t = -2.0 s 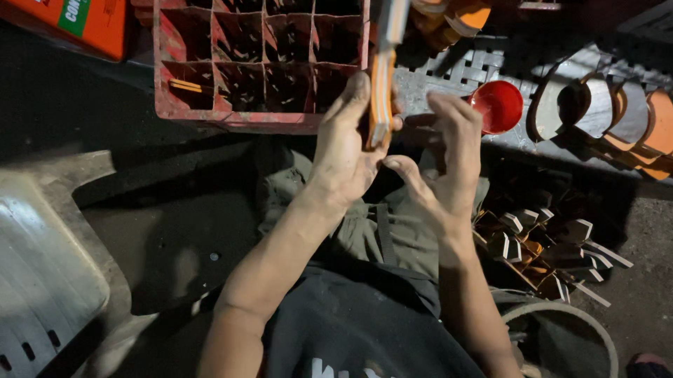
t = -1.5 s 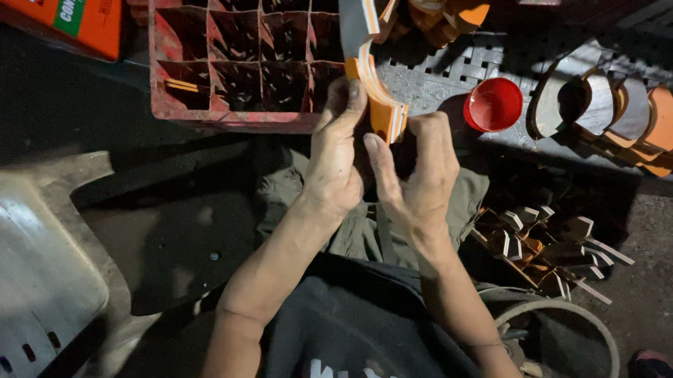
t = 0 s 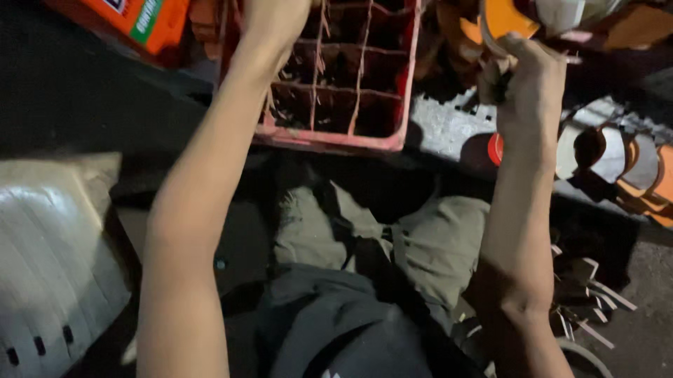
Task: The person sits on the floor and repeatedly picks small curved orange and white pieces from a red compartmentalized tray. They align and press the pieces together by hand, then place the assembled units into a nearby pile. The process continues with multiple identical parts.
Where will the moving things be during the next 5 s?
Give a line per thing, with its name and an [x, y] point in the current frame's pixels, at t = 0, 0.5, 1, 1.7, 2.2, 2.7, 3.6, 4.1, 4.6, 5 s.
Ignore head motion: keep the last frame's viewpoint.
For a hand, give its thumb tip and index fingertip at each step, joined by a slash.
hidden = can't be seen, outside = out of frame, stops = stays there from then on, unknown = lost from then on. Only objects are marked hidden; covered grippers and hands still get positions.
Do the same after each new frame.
layered knife-shaped piece with orange handle: [505, 21] [463, 29] [463, 29] [463, 29] [463, 29] [463, 29] hidden hidden hidden hidden
gray knife-shaped piece with striped edge: hidden hidden hidden [431, 81] [485, 107] [442, 162] [450, 153] [441, 150] stops
small curved orange piece: [247, 98] [247, 98] [247, 98] [261, 91] [272, 86] [403, 199] [435, 174] [430, 174] [426, 174] [426, 181]
small curved orange piece: [248, 94] [248, 94] [248, 94] [264, 87] [275, 82] [408, 196] [440, 175] [436, 174] [432, 174] [445, 175]
right hand: [518, 34]/[500, 38] [482, 83]/[474, 105] [443, 105]/[469, 69] [400, 161]/[409, 123] [456, 178]/[447, 141] [409, 230]/[422, 191] [467, 181]/[435, 158] [455, 184]/[428, 158] [443, 189]/[424, 166] [427, 205]/[427, 167]

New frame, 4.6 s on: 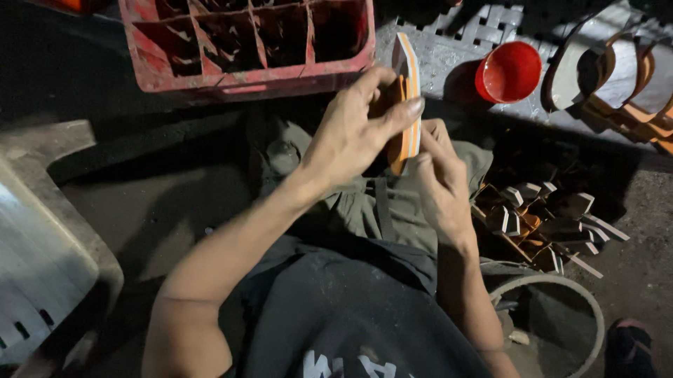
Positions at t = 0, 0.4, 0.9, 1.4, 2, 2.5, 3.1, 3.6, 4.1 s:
gray knife-shaped piece with striped edge: [410, 94] [409, 92] [408, 90] [426, 55] [436, 51] [428, 48] [433, 51] [426, 60] [411, 52]
small curved orange piece: [397, 126] [397, 135] [390, 132] [408, 110] [415, 113] [410, 105] [404, 98] [399, 109] [389, 97]
small curved orange piece: [403, 126] [417, 125] [435, 124] [456, 124] [430, 118] [410, 107] [418, 99] [410, 110] [400, 97]
left hand: [419, 107]/[402, 97] [411, 126]/[401, 94] [391, 117]/[393, 69] [408, 103]/[417, 63] [425, 126]/[433, 88] [398, 75]/[413, 51] [398, 59]/[416, 53] [396, 77]/[408, 63] [381, 78]/[388, 55]
right hand: [413, 145]/[394, 116] [397, 163]/[399, 117] [387, 198]/[442, 119] [425, 176]/[456, 118] [412, 167]/[438, 107] [405, 168]/[450, 99] [394, 154]/[425, 117] [388, 155]/[416, 133] [388, 147]/[411, 127]

